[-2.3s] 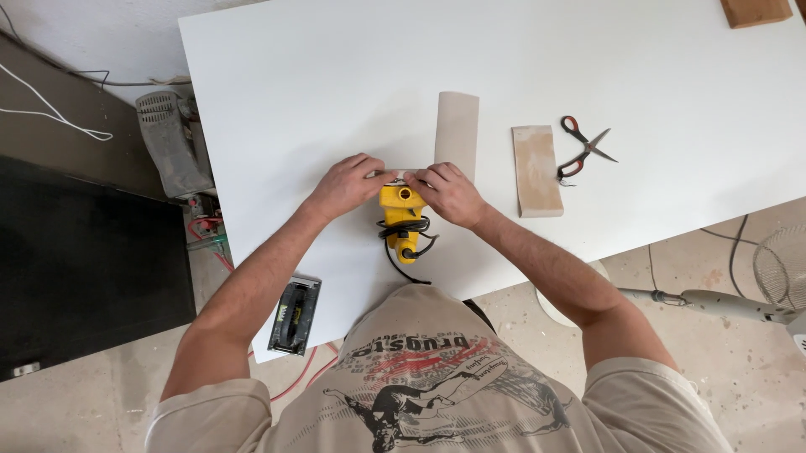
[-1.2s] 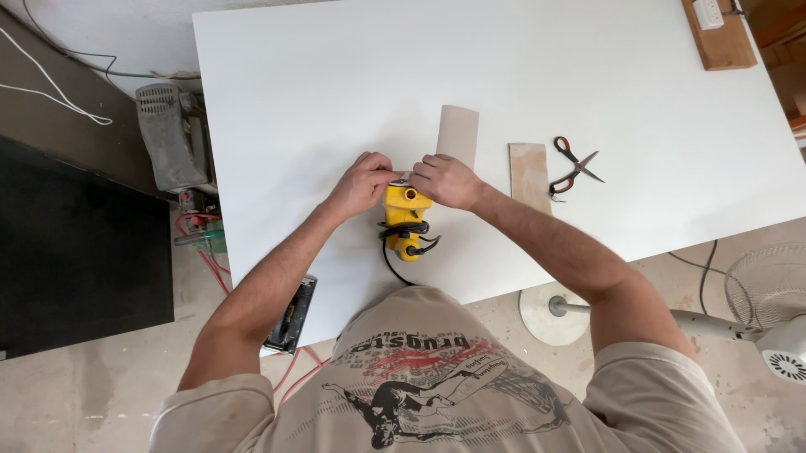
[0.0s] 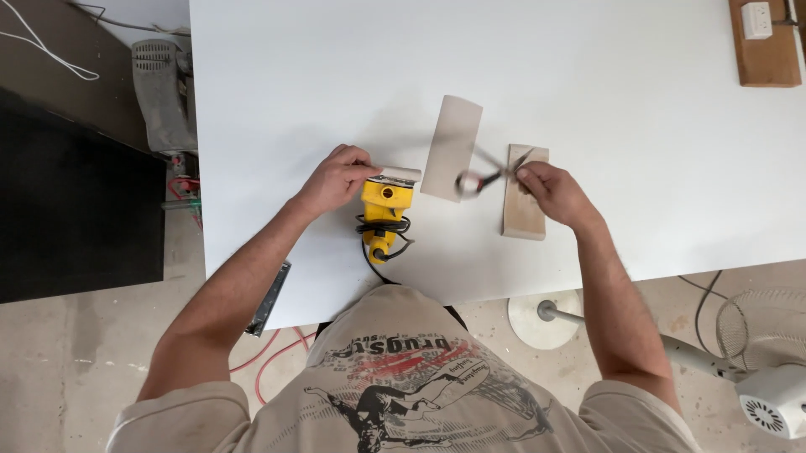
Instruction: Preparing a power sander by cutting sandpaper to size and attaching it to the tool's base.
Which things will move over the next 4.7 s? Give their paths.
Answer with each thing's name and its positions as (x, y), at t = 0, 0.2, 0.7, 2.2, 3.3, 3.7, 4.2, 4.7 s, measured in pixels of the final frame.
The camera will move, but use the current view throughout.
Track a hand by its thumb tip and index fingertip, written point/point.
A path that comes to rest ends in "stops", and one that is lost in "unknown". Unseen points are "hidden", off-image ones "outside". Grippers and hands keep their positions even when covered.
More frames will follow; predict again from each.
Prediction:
black and red scissors: (501, 174) (451, 265) (441, 235) (445, 247) (428, 243) stops
left hand: (364, 173)/(378, 173) (368, 173)/(381, 173) (372, 171)/(386, 173) (376, 170)/(381, 168) (376, 171)/(374, 159) (376, 173)/(362, 171) (377, 173)/(359, 173) (375, 173)/(373, 160)
right hand: (522, 172)/(519, 181) (470, 210)/(477, 216) (486, 221)/(494, 219) (461, 252)/(459, 260) (411, 179)/(417, 171) (412, 180)/(421, 179) (415, 178)/(420, 182) (411, 180)/(414, 171)

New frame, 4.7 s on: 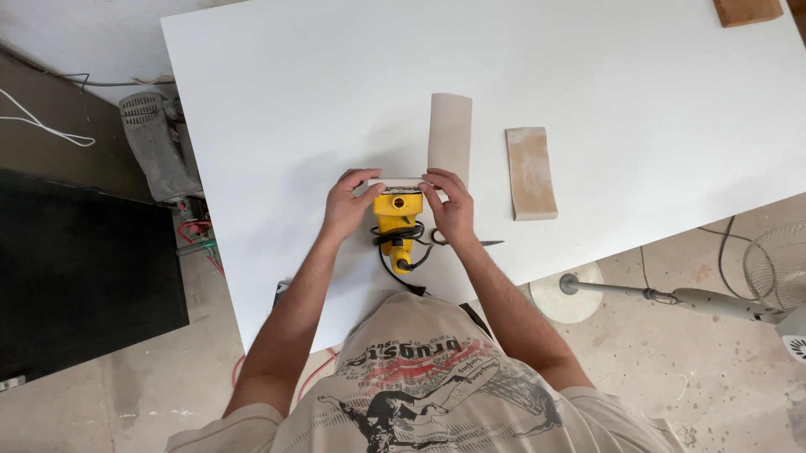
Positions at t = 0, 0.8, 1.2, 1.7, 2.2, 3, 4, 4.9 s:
left hand: (385, 184)/(380, 171) (392, 188)/(397, 179) (392, 188)/(397, 179) (400, 191)/(401, 180) (397, 188)/(400, 178) (390, 184)/(394, 175) (408, 189)/(414, 182) (410, 192)/(415, 184)
right hand: (421, 184)/(423, 175) (421, 187)/(418, 180) (415, 187)/(409, 179) (412, 186)/(408, 179) (407, 186)/(407, 177) (409, 186)/(407, 178) (403, 237)/(424, 178) (413, 221)/(423, 179)

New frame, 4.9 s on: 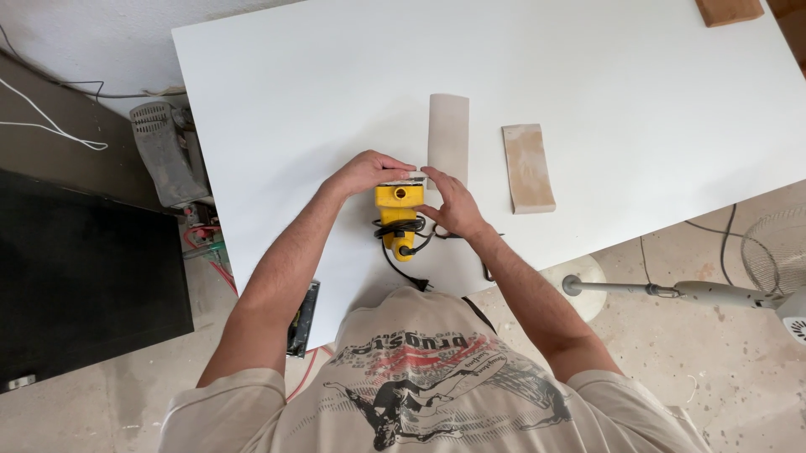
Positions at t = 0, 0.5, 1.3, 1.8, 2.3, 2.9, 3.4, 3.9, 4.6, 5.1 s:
yellow power sander: (399, 213) (398, 210) (391, 216) (382, 224) (411, 212) (410, 221) (405, 255) (440, 322) (418, 300) (411, 286)
sandpaper sheet with printed backing: (409, 174) (401, 173) (388, 176) (382, 181) (411, 172) (404, 176) (403, 206) (430, 278) (408, 261) (401, 249)
left hand: (409, 178)/(414, 171) (380, 176)/(382, 166) (373, 175)/(398, 187) (373, 219)/(385, 227) (361, 255)/(361, 258) (372, 196)/(370, 183) (369, 214)/(372, 216) (402, 294)/(399, 291) (383, 272)/(381, 268) (377, 276)/(370, 266)
right hand: (413, 210)/(422, 168) (424, 177)/(420, 168) (414, 184)/(405, 200) (427, 192)/(411, 184) (408, 204)/(452, 183) (386, 228)/(435, 190) (402, 252)/(433, 225) (441, 319)/(458, 290) (418, 299)/(437, 272) (429, 283)/(433, 264)

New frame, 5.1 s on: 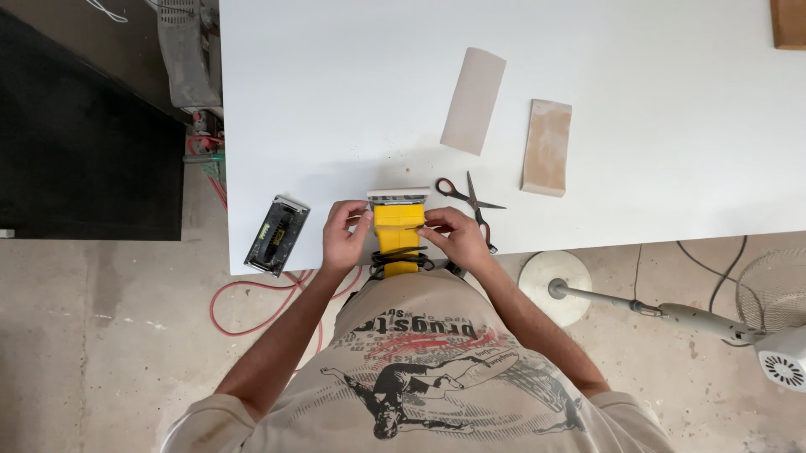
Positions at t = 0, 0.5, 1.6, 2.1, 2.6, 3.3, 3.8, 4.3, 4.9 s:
left hand: (368, 213)/(363, 201) (406, 229)/(392, 187) (412, 238)/(400, 196) (388, 198)/(398, 189) (383, 170)/(391, 167) (399, 178)/(405, 170) (398, 178)/(405, 172) (394, 189)/(401, 182) (399, 212)/(405, 197)
right hand: (419, 231)/(427, 214) (424, 227)/(429, 221) (443, 222)/(442, 230) (434, 196)/(430, 189) (424, 176)/(421, 166) (415, 176)/(410, 172) (414, 178)/(410, 173) (417, 188)/(413, 184) (425, 201)/(420, 195)

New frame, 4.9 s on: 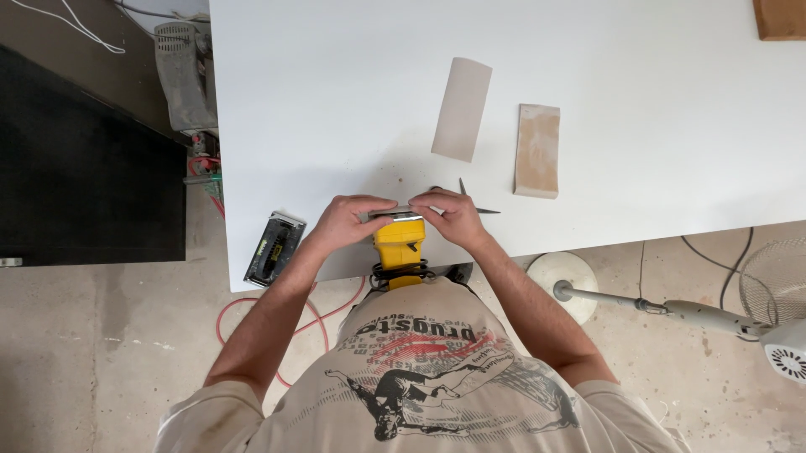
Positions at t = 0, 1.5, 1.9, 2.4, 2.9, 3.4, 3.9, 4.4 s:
sandpaper sheet with printed backing: (397, 210) (396, 183) stops
left hand: (390, 220)/(394, 204) (381, 175)/(389, 165) (385, 174)/(392, 164) (384, 179)/(394, 171) stops
right hand: (414, 208)/(409, 202) (407, 174)/(405, 166) (399, 179)/(397, 166) (401, 175)/(402, 166) stops

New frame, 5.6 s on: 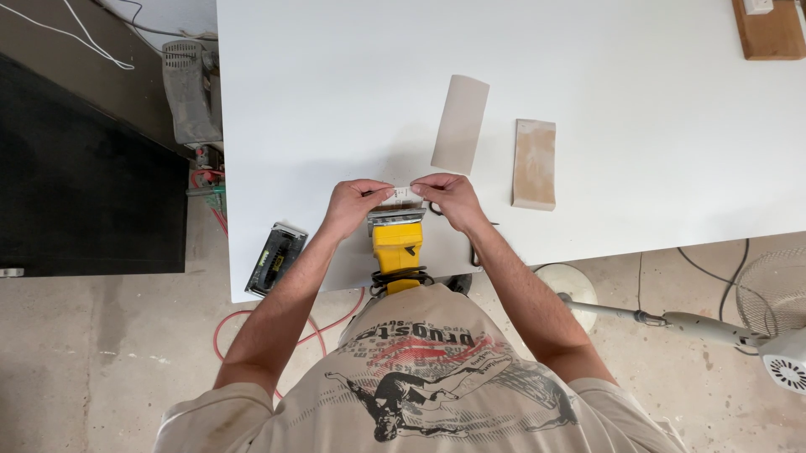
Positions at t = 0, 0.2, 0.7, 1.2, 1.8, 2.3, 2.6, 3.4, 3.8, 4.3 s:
left hand: (388, 194)/(390, 188) (389, 195)/(391, 188) (385, 192)/(388, 186) (380, 191)/(386, 187) (378, 192)/(382, 191) (383, 194)/(386, 194) (377, 209)/(382, 204) (377, 213)/(384, 207) stops
right hand: (412, 192)/(413, 182) (412, 190)/(413, 183) (395, 191)/(390, 187) (395, 195)/(391, 187) (404, 192)/(401, 187) (410, 192)/(408, 187) (414, 208)/(413, 202) (419, 208)/(413, 203) (419, 212)/(414, 211) (424, 210)/(419, 208)

